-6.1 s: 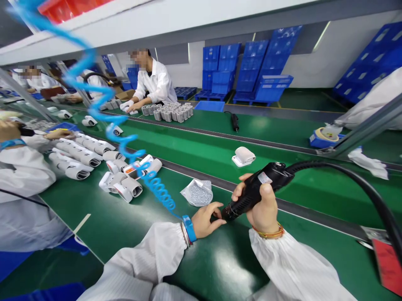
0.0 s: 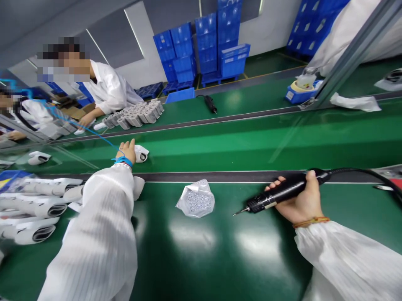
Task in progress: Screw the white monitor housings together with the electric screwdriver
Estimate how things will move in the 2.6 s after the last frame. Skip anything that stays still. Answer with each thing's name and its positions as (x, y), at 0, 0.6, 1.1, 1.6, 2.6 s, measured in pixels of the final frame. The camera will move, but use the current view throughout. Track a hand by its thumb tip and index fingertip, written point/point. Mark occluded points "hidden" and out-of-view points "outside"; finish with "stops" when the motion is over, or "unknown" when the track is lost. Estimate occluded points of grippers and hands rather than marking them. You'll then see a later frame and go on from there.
black electric screwdriver: (284, 191) (341, 196) outside hidden hidden
white wrist monitor with grey cuff: (140, 154) (178, 166) (247, 237) (255, 249) (261, 254)
left hand: (138, 150)/(135, 144) (170, 161)/(168, 156) (257, 244)/(243, 211) (262, 262)/(248, 226) (268, 267)/(257, 228)

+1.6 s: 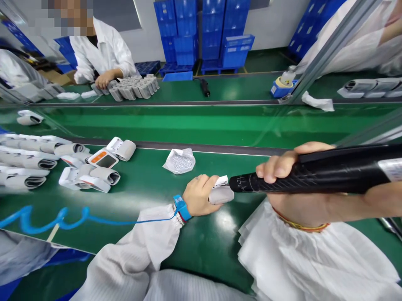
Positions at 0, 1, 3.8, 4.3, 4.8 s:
black electric screwdriver: (320, 171) (292, 162) (256, 155) stops
white wrist monitor with grey cuff: (220, 191) (223, 193) (190, 113) stops
right hand: outside/(301, 153) (365, 160)/(274, 151) (280, 143)/(261, 147) unknown

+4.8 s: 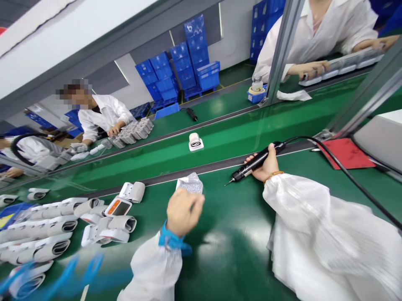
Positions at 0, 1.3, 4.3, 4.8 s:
black electric screwdriver: (256, 162) (252, 170) hidden (295, 174)
white wrist monitor with grey cuff: (133, 191) (133, 191) (226, 202) (234, 209)
left hand: (197, 193)/(202, 192) (223, 199)/(220, 200) (236, 218)/(218, 183) (243, 218)/(233, 194)
right hand: (274, 143)/(258, 153) (269, 150)/(253, 160) unknown

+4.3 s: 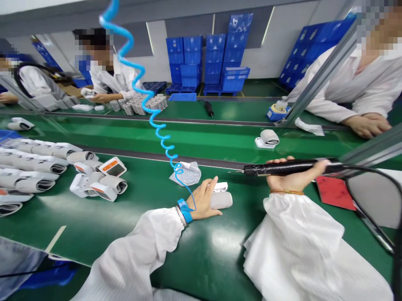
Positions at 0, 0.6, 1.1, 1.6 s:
black electric screwdriver: hidden (308, 185) (299, 183) (295, 180)
white wrist monitor with grey cuff: (219, 196) (225, 203) stops
left hand: (220, 213)/(216, 177) (229, 213)/(228, 191) stops

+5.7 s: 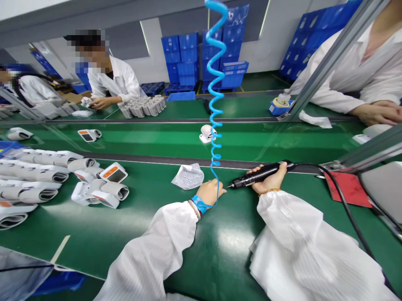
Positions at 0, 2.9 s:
left hand: (225, 191)/(219, 190) (229, 199)/(226, 183)

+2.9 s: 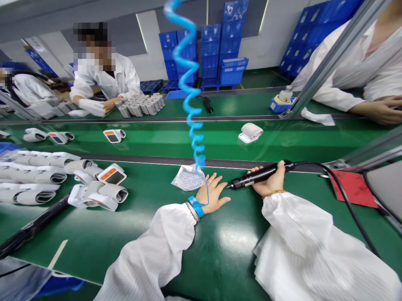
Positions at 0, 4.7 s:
white wrist monitor with grey cuff: (114, 135) (226, 211)
left hand: (230, 200)/(227, 184) (226, 209)/(225, 193)

